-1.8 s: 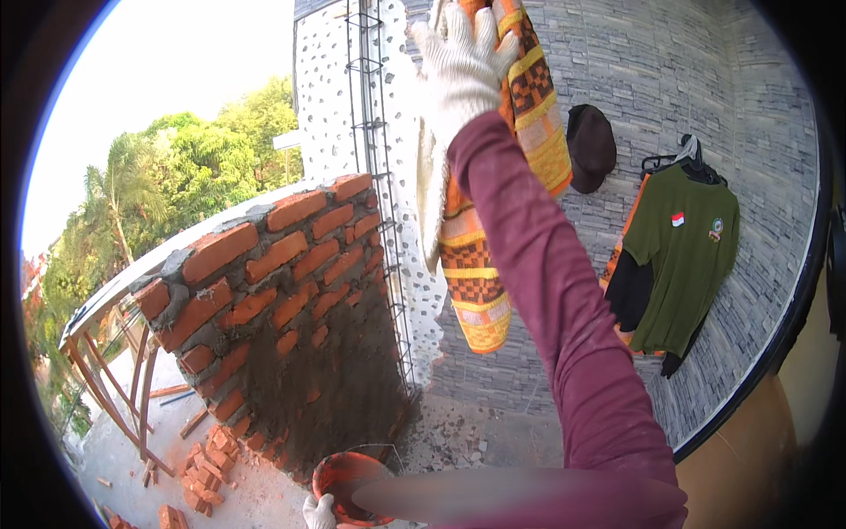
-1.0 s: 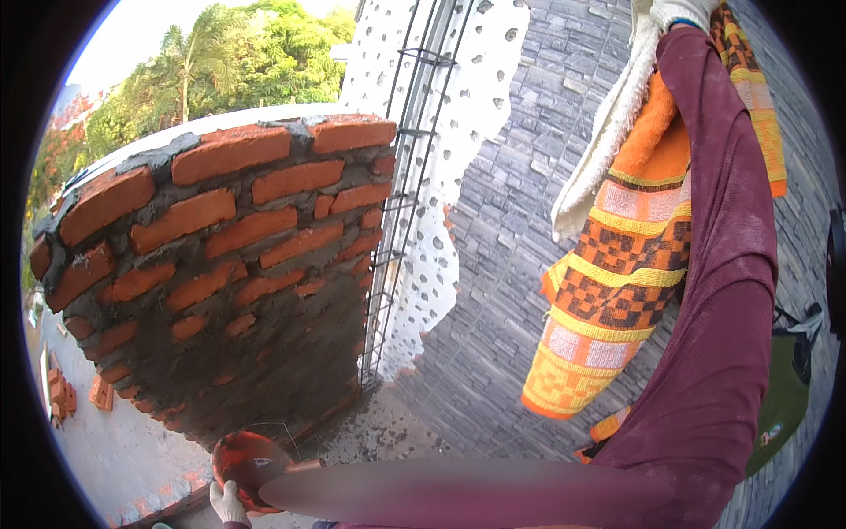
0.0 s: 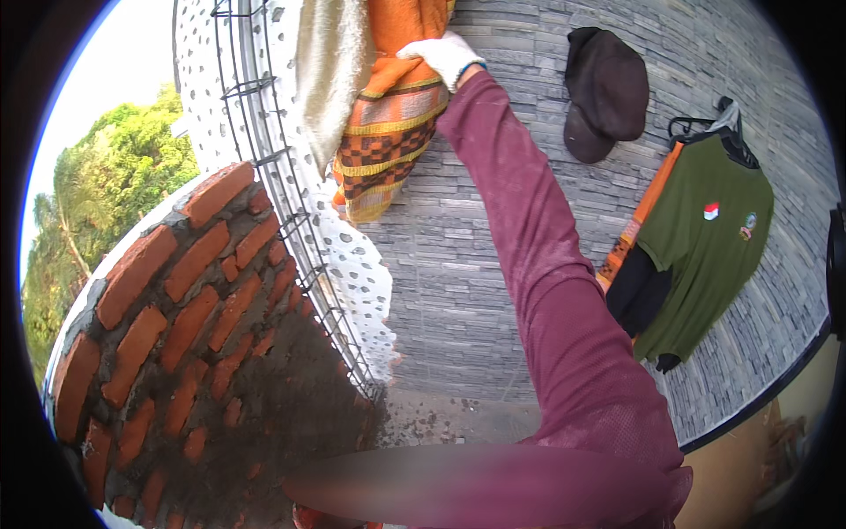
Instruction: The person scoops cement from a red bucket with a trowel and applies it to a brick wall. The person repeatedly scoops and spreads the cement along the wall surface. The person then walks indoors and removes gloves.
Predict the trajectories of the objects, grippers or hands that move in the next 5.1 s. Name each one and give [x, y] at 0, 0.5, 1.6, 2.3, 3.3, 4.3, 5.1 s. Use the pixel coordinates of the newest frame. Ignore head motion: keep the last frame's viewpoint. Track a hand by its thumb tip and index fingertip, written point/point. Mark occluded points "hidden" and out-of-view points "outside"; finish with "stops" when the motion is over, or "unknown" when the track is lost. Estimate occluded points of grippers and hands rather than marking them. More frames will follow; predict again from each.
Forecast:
red bucket: [317, 518] [351, 479] [374, 470] [392, 476] outside [369, 522] outside
trowel with wooden handle: [360, 504] [360, 504] [360, 504] [417, 478] outside outside [335, 370]
orange patterned towel: [390, 112] [773, 91] [656, 149] hidden hidden hidden hidden
left hand: outside [328, 519]/[318, 526] [355, 488]/[353, 490] [368, 487]/[366, 491] [355, 517]/[354, 515] [335, 521]/[336, 527] outside
right hand: [406, 55]/[429, 42] outside [612, 136]/[620, 120] [431, 489]/[431, 483] outside outside [260, 432]/[279, 418]

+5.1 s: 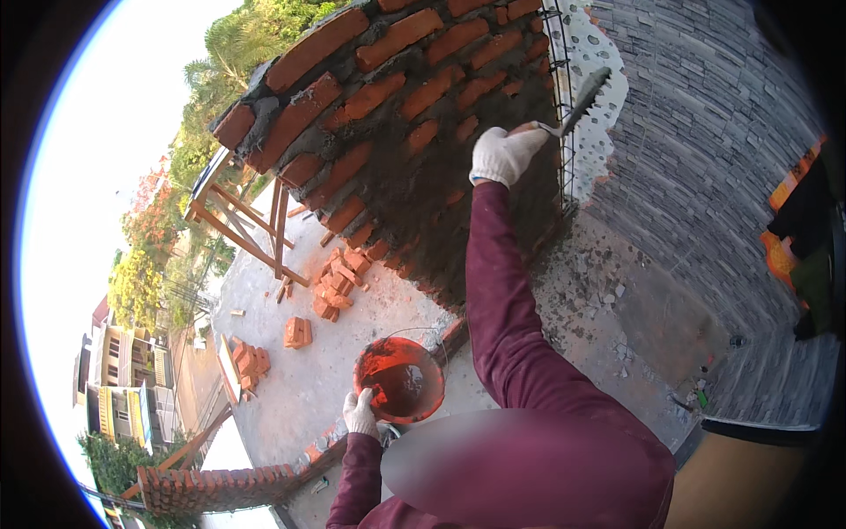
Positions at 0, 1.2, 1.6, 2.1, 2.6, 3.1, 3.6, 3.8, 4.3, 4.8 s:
red bucket: [399, 380] [421, 389] [458, 355] [438, 337] [373, 428] [420, 374] [469, 349] [477, 345] [445, 336] [368, 436]
trowel with wooden handle: [568, 122] [464, 396] [472, 387] [564, 250] [458, 168] [445, 367] [500, 369] [483, 373] [544, 301] [424, 203]
left hand: [369, 394]/[370, 398] [404, 365]/[400, 364] [428, 333]/[425, 340] [395, 338]/[394, 348] [343, 430]/[343, 438] [390, 361]/[384, 372] [457, 327]/[449, 330] [457, 321]/[448, 326] [409, 328]/[405, 339] [335, 437]/[335, 440]
right hand: [495, 141]/[515, 135] [463, 399]/[464, 407] [487, 392]/[477, 398] [544, 271]/[548, 260] [427, 220]/[452, 187] [456, 390]/[461, 376] [505, 370]/[512, 381] [501, 374]/[490, 384] [538, 342]/[536, 319] [386, 258]/[414, 227]

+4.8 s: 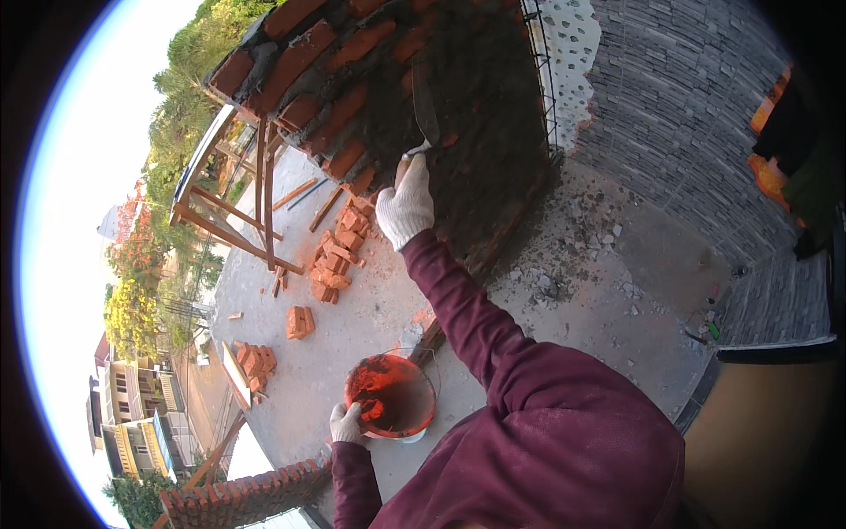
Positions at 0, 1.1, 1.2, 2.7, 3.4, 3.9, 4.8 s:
red bucket: [390, 395] [397, 380] [405, 378] [384, 369] [417, 338] [429, 283] [453, 285]
trowel with wooden handle: [426, 132] [429, 368] [447, 356] [609, 50] [463, 320] [432, 272] [497, 284]
left hand: [355, 402]/[355, 405] [366, 361]/[363, 361] [379, 356]/[377, 351] [343, 376]/[345, 382] [380, 334]/[380, 342] [388, 262]/[389, 266] [456, 244]/[452, 237]
right hand: [394, 187]/[421, 153] [444, 400]/[446, 384] [452, 379]/[460, 370] [556, 47]/[577, 51] [489, 344]/[490, 328] [465, 310]/[460, 286] [500, 280]/[502, 292]

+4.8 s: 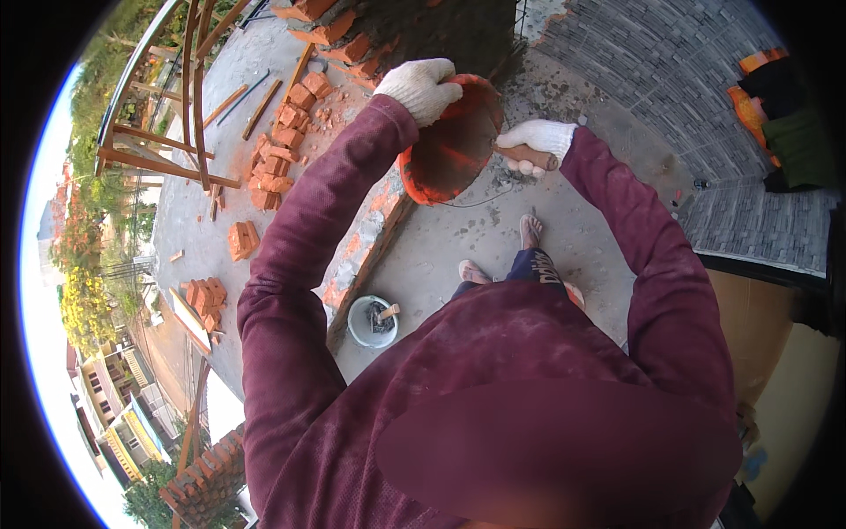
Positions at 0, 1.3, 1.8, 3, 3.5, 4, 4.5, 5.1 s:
red bucket: [451, 140] [416, 161] [375, 253] [490, 200] [469, 238] [532, 256] [680, 279] [738, 336]
trowel with wooden handle: [492, 145] outside outside [534, 311] [554, 311] [554, 311] hidden hidden
left hand: [458, 90]/[448, 86] [362, 192]/[359, 203] [326, 277]/[325, 284] [445, 184]/[449, 189] [432, 228]/[439, 226] [516, 235]/[516, 238] [667, 254]/[661, 251] [729, 305]/[723, 306]
right hand: [498, 140]/[499, 155] outside [505, 3]/outside [539, 318]/[534, 320] [524, 322]/[518, 323] [584, 401]/[577, 403] [698, 329]/[703, 335] [755, 363]/[755, 365]

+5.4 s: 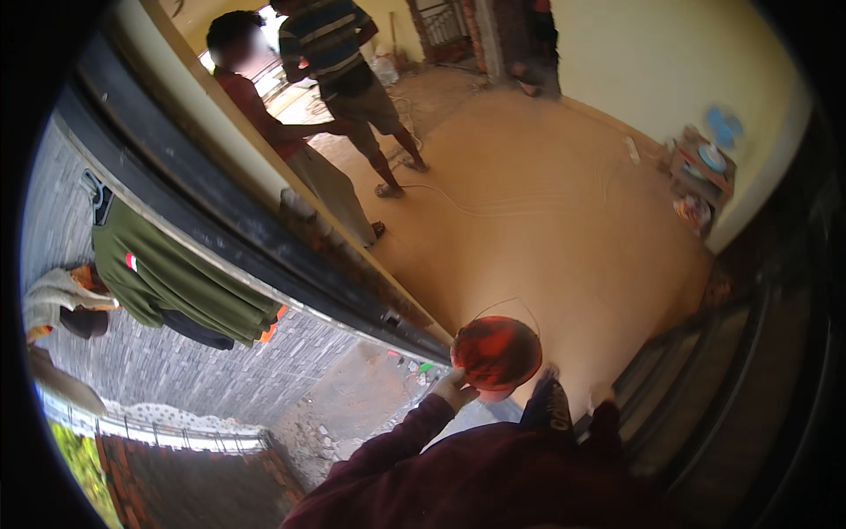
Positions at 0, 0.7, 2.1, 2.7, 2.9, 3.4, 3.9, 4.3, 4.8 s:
red bucket: [497, 356] [519, 231] [513, 105] [426, 54] stops
left hand: [474, 386]/[478, 374] [497, 231]/[505, 237] [480, 186]/[483, 196] [491, 193]/[490, 206] [482, 184]/[480, 195] [487, 190]/[481, 197] [493, 233]/[494, 239] [494, 212]/[487, 223] [484, 192]/[482, 200]
right hand: [589, 394]/[592, 394] [558, 227]/[547, 234] [519, 85]/[519, 86] [549, 171]/[552, 173] [572, 176]/[577, 178] [506, 136]/[508, 139] [511, 158]/[513, 163] [474, 24]/[468, 24] [517, 160]/[519, 163]

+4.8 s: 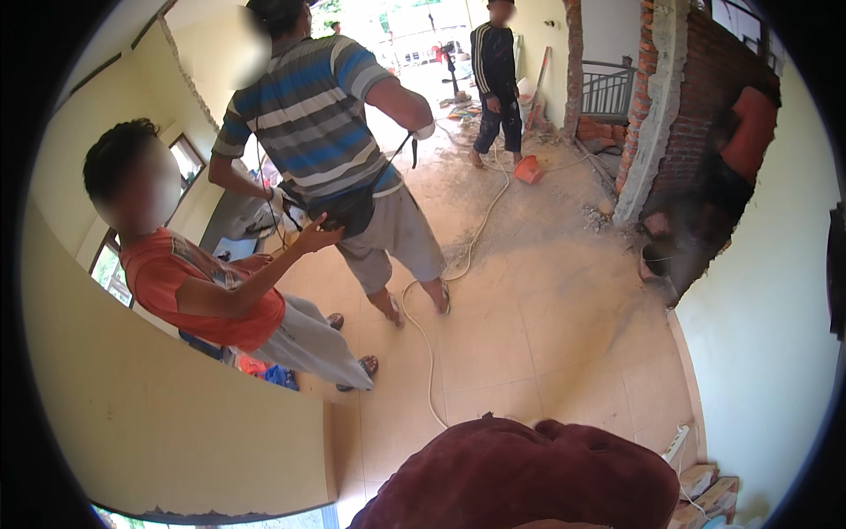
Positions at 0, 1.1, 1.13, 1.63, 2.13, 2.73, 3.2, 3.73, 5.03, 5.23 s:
left hand: [423, 462]/[423, 459] [423, 452]/[422, 451] [424, 451]/[422, 450] [423, 452]/[422, 451] [420, 465]/[417, 465] [423, 465]/[421, 465] [418, 461]/[417, 459] [411, 464]/[411, 462] [415, 457]/[414, 454] [405, 453]/[407, 451]
right hand: [522, 429]/[526, 429] [513, 427]/[515, 426] [512, 427]/[514, 426] [508, 418]/[513, 419] [509, 425]/[518, 425] [506, 421]/[510, 418] [503, 421]/[508, 416] [498, 422]/[505, 420] [491, 406]/[499, 407] [494, 413]/[501, 413]

